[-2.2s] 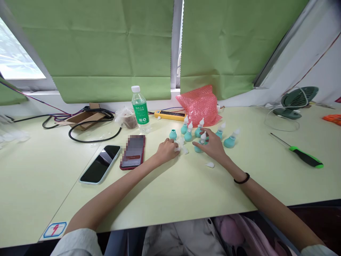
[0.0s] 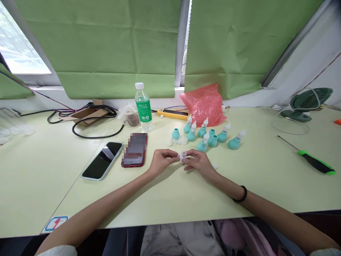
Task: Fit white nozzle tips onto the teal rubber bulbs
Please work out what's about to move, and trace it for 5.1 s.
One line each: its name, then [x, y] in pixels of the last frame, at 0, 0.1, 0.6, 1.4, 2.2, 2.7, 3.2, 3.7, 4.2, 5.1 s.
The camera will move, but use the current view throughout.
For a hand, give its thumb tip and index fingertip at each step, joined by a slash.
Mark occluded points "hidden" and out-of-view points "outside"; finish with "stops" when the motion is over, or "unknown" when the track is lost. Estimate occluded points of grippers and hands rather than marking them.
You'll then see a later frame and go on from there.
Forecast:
teal rubber bulb: [176, 134] [176, 134] [176, 134] [176, 134] [176, 134] [176, 134] [176, 134] [173, 134] [169, 164] [171, 169]
clear plastic connector: [183, 156] [183, 157] [183, 156] [183, 158] [185, 155] [185, 157] [190, 152] [192, 153] [184, 162] [179, 166]
left hand: [180, 158]/[178, 156] [180, 158]/[179, 155] [180, 157]/[181, 153] [180, 160]/[186, 152] [180, 155]/[184, 147] [183, 159]/[187, 153] [183, 136]/[182, 126] [176, 138]/[177, 133] [179, 168]/[177, 161] [180, 174]/[175, 168]
right hand: [185, 160]/[184, 155] [185, 161]/[184, 156] [185, 160]/[184, 157] [186, 158]/[186, 157] [186, 159]/[185, 153] [184, 163]/[183, 156] [188, 155]/[189, 152] [190, 155]/[191, 151] [185, 166]/[183, 158] [181, 169]/[181, 174]

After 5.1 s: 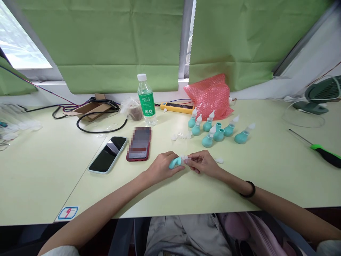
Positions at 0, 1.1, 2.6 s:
right hand: [186, 163]/[186, 168] [190, 151]/[187, 159] [191, 159]/[188, 154]

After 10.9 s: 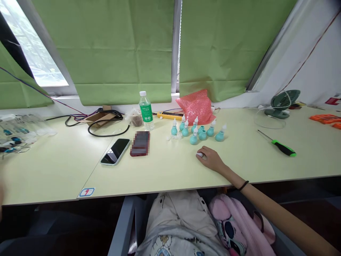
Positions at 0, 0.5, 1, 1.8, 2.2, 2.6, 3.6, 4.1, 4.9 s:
white nozzle tip: [200, 154] [198, 153] [181, 144] hidden hidden hidden hidden hidden hidden
clear plastic connector: hidden hidden hidden [170, 138] [176, 144] [174, 146] stops
right hand: [199, 155]/[198, 155] [197, 154]/[195, 154] [180, 144]/[180, 142] [173, 139]/[172, 136] [176, 147]/[175, 143] [175, 149]/[173, 142] [175, 149]/[174, 148] [175, 146]/[174, 148] [176, 144]/[175, 148]

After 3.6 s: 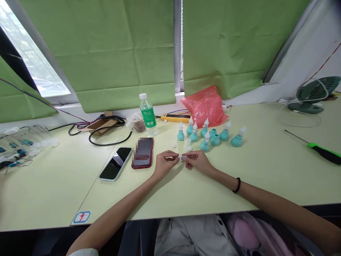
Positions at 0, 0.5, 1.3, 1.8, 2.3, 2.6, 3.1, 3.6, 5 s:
teal rubber bulb: [215, 140] [215, 140] [215, 140] [215, 140] [215, 140] [215, 140] [215, 140] [219, 141] [183, 162]
clear plastic connector: [183, 159] [182, 159] [183, 159] [181, 160] [183, 162] [180, 162] [181, 160] [182, 156] [174, 160]
left hand: [180, 159]/[180, 156] [181, 160]/[182, 156] [183, 161]/[187, 158] [180, 157]/[182, 160] [182, 163]/[184, 161] [181, 161]/[182, 159] [182, 162]/[181, 160] [181, 160]/[184, 153] [175, 161]/[174, 162]
right hand: [183, 160]/[182, 158] [183, 157]/[182, 159] [185, 155]/[183, 158] [184, 157]/[181, 157] [183, 160]/[180, 159] [190, 154]/[186, 151] [225, 127]/[223, 122] [216, 142]/[220, 139] [184, 162]/[180, 162]

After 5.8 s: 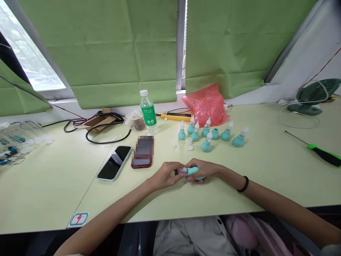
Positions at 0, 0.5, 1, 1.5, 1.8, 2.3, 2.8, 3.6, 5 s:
teal rubber bulb: [193, 171] [205, 156] [196, 163] [195, 168] [196, 169] [197, 168] [198, 167] [227, 145] [224, 146]
clear plastic connector: [183, 171] [196, 155] [185, 162] [185, 167] [186, 168] [186, 168] [187, 166] [228, 139] [228, 139]
white nozzle tip: hidden [190, 143] [177, 160] [179, 165] [179, 167] [180, 168] [181, 165] [229, 133] [230, 134]
clear plastic connector: hidden hidden [189, 141] [189, 141] [189, 141] [189, 141] [189, 141] [189, 141] [181, 157]
left hand: [186, 175]/[188, 172] [193, 153]/[193, 148] [178, 164]/[179, 159] [180, 169]/[180, 167] [181, 172]/[180, 170] [182, 173]/[181, 170] [184, 170]/[184, 166] [185, 155]/[187, 157] [182, 163]/[180, 155]
right hand: [189, 182]/[189, 180] [198, 164]/[195, 162] [189, 166]/[185, 161] [190, 171]/[186, 165] [191, 173]/[189, 171] [190, 172]/[191, 176] [191, 170]/[190, 174] [226, 141]/[227, 138] [184, 159]/[181, 155]

